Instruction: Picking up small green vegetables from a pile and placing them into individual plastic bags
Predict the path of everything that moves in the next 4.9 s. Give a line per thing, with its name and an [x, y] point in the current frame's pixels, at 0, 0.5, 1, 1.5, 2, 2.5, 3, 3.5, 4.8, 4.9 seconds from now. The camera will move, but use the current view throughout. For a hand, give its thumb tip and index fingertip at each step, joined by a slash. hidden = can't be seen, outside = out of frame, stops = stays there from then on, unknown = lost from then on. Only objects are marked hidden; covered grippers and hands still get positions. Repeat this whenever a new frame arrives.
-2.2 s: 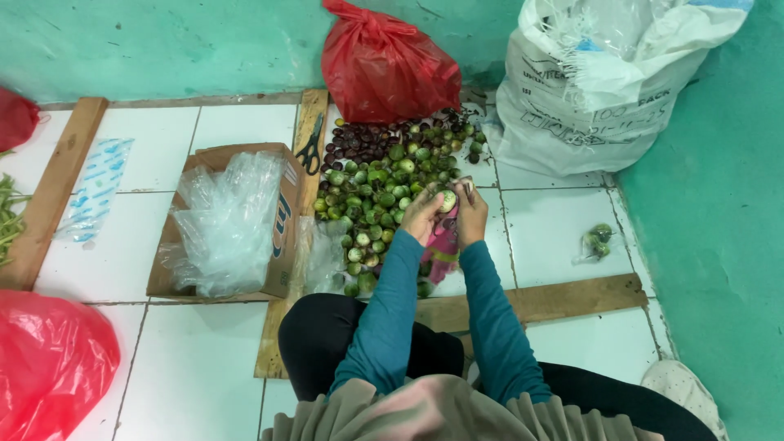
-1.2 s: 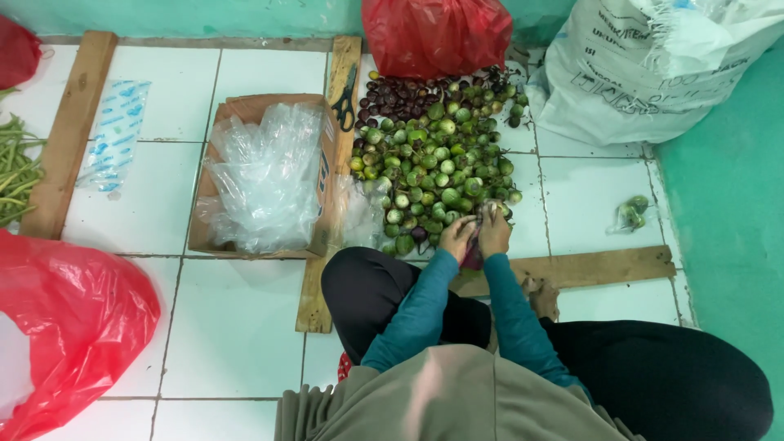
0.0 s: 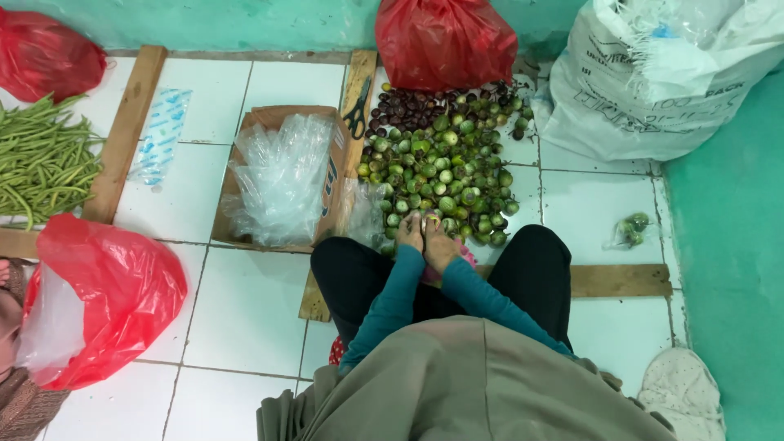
pink patterned cloth: [451, 255] [433, 242] [447, 249] [436, 246] [432, 246] [426, 248] [429, 247] [436, 254] [426, 248] [425, 251]
small pale green eggplant: [423, 224] [418, 207] [430, 206] [424, 200] [420, 207] [417, 213] [422, 213] [419, 221] stops
left hand: [416, 211]/[415, 212] [414, 200]/[413, 203] [429, 201]/[426, 200] [420, 203]/[418, 198] [416, 206]/[413, 199] [411, 206]/[408, 200] [419, 203]/[415, 197] [414, 214]/[417, 205] [427, 219]/[421, 209] [420, 224]/[416, 217]
right hand: [430, 245]/[428, 218] [431, 227]/[432, 199] [442, 215]/[444, 191] [430, 215]/[425, 192] [429, 229]/[422, 201] [427, 237]/[422, 214] [431, 232]/[428, 208] [440, 226]/[436, 208] [429, 227]/[430, 222] [429, 233]/[430, 226]

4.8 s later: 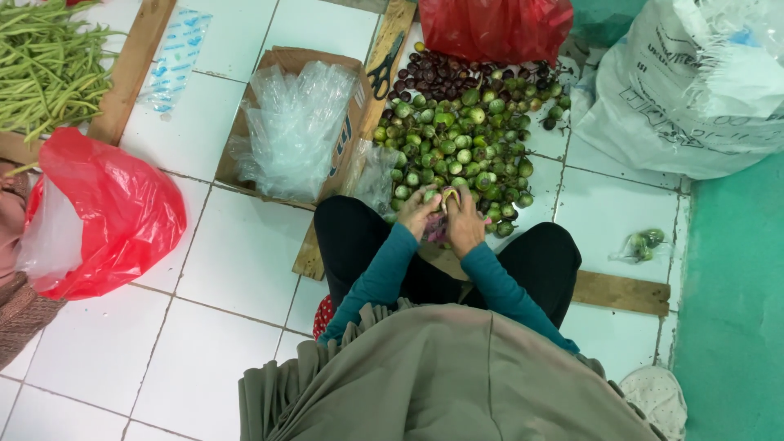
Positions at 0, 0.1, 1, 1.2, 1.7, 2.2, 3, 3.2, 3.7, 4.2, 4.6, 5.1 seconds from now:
pink patterned cloth: [439, 225] [436, 228] [445, 238] [448, 234] [455, 245] [465, 233] [454, 217] [469, 226] [478, 232] [534, 259] [516, 262] [520, 264]
small pale green eggplant: [441, 198] [437, 200] [424, 210] [398, 179] [398, 164] [449, 200] [440, 191] [434, 186] [415, 181] [375, 149] [383, 132] [383, 132]
small clear plastic bag: [376, 175] [376, 175] [376, 175] [376, 175] [387, 164] [434, 196] [438, 189] [429, 182] [417, 158] [372, 157] [380, 151] [380, 151]
left hand: [446, 196]/[440, 184] [437, 199]/[434, 191] [435, 202]/[437, 201] [399, 174]/[402, 168] [394, 167]/[397, 166] [431, 206]/[435, 204] [424, 202]/[433, 203] [423, 195]/[433, 197] [405, 167]/[416, 168] [393, 182]/[403, 172] [442, 199]/[452, 195] [446, 232]/[451, 226]
right hand: [446, 205]/[448, 199] [444, 210]/[447, 203] [449, 227]/[458, 228] [461, 221]/[468, 228] [467, 235]/[475, 238] [467, 212]/[482, 220] [459, 195]/[473, 200] [473, 202]/[487, 214] [482, 215]/[505, 230] [566, 236]/[564, 233] [535, 236]/[536, 233] [535, 236]/[538, 232]

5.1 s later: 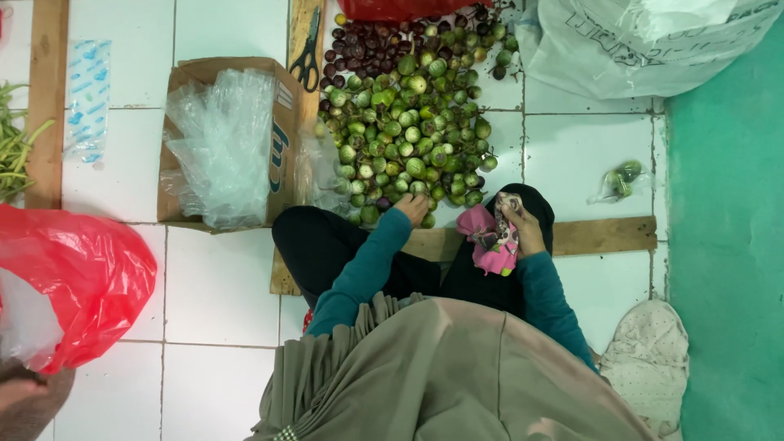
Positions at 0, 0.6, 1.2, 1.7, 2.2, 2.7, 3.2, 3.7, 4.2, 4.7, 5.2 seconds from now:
pink patterned cloth: [492, 236] [430, 242] [409, 247] [413, 246] [416, 247] [417, 242] [419, 238] [411, 236] [397, 240] [401, 234] [416, 232]
small round green eggplant: [419, 203] [406, 225] [392, 219] [393, 216] [397, 216] [396, 211] [388, 206] [385, 205] [382, 204] [385, 205] [397, 210]
left hand: [418, 213]/[422, 206] [413, 233]/[402, 212] [395, 222]/[387, 200] [399, 221]/[391, 199] [402, 221]/[393, 202] [400, 218]/[391, 197] [394, 212]/[384, 194] [388, 210]/[382, 195] [379, 209]/[376, 193] [392, 207]/[383, 187] [402, 219]/[394, 196]
right hand: [501, 205]/[504, 199] [424, 235]/[433, 238] [408, 241]/[407, 216] [410, 229]/[406, 206] [410, 223]/[404, 203] [408, 215]/[405, 200] [406, 210]/[402, 195] [406, 216]/[405, 189] [397, 236]/[395, 208] [398, 227]/[401, 205] [417, 219]/[418, 186]

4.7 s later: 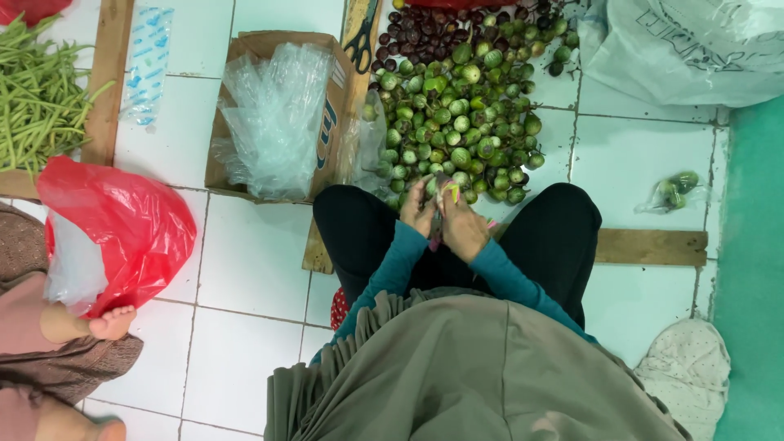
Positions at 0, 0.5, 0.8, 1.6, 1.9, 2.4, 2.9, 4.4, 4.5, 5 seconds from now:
pink patterned cloth: [442, 220] [456, 221] [450, 226] [458, 229] [449, 237] [450, 223] [453, 210] [451, 205] [453, 206] [438, 222]
small round green eggplant: [430, 189] [441, 196] [441, 201] [445, 204] [439, 201] [432, 208] [425, 207] [432, 213] [431, 213] [426, 216]
left hand: [438, 192]/[430, 172] [445, 205]/[439, 181] [445, 206]/[442, 187] [446, 212]/[432, 173] [433, 204]/[429, 189] [440, 213]/[430, 195] [428, 208]/[422, 194] [429, 204]/[431, 199] [426, 204]/[429, 199] [419, 202]/[427, 198]
right hand: [441, 213]/[445, 192] [459, 207]/[464, 175] [455, 215]/[457, 188] [459, 211]/[461, 192] [447, 223]/[451, 200] [444, 215]/[441, 199] [458, 187]/[461, 181] [448, 193]/[448, 191] [453, 188]/[456, 183] [443, 224]/[435, 214]

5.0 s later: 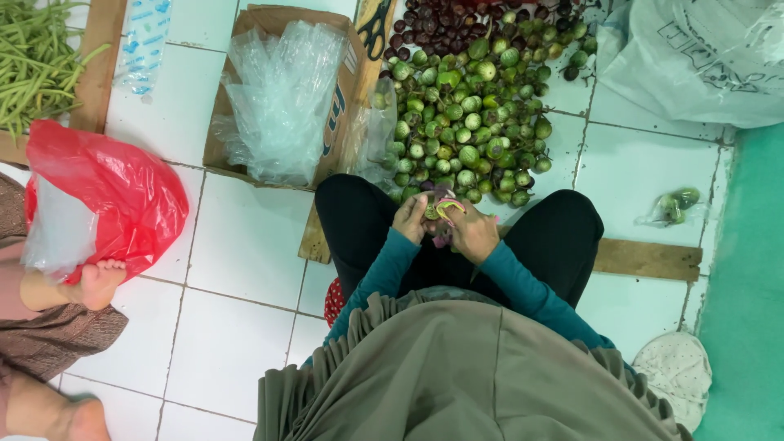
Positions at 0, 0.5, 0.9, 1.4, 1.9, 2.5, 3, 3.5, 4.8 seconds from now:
pink patterned cloth: [445, 218] [444, 224] [443, 235] [440, 211] [441, 216] [454, 211] [449, 223] [457, 229] [460, 224]
small round green eggplant: [431, 211] [429, 200] [424, 186] [423, 191] [427, 194] [430, 192] [438, 202] [442, 204] [434, 193]
left hand: [426, 196]/[434, 193] [424, 187]/[429, 183] [416, 180]/[419, 171] [426, 191]/[422, 176] [431, 195]/[426, 181] [421, 191]/[420, 176] [430, 199]/[431, 184] [436, 199]/[436, 188] [427, 187]/[431, 180]
right hand: [450, 221]/[443, 210] [449, 220]/[443, 197] [447, 210]/[446, 193] [448, 206]/[439, 186] [451, 201]/[443, 183] [464, 195]/[463, 177] [456, 199]/[454, 181] [461, 202]/[455, 191] [469, 214]/[473, 200]

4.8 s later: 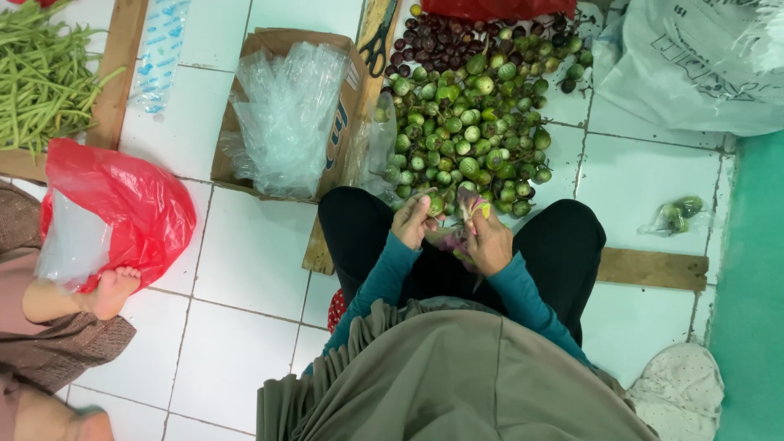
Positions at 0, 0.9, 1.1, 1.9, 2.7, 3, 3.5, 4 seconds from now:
pink patterned cloth: [461, 235] [464, 232] [467, 224] [418, 149] [502, 231] [526, 246] [526, 240] [534, 238]
small clear plastic bag: [376, 137] [376, 137] [375, 124] [383, 162] [379, 159] [374, 158] [428, 183] [415, 202]
small round green eggplant: [434, 205] [368, 150] [370, 114] [379, 143] [386, 160] [379, 171] [443, 189] hidden
small round green eggplant: hidden hidden hidden hidden hidden hidden [466, 206] [492, 194]
left hand: [427, 199]/[432, 192] [368, 139]/[366, 138] [382, 102]/[367, 107] [387, 137]/[383, 136] [358, 141]/[354, 142] [353, 138]/[350, 141] [411, 166]/[410, 180] [498, 196]/[500, 187]
right hand: [469, 224]/[473, 211] [463, 205]/[468, 205] [463, 207]/[467, 195] [407, 151]/[417, 151] [490, 199]/[513, 207] [537, 218]/[546, 218] [556, 214]/[563, 216] [569, 215]/[579, 212]

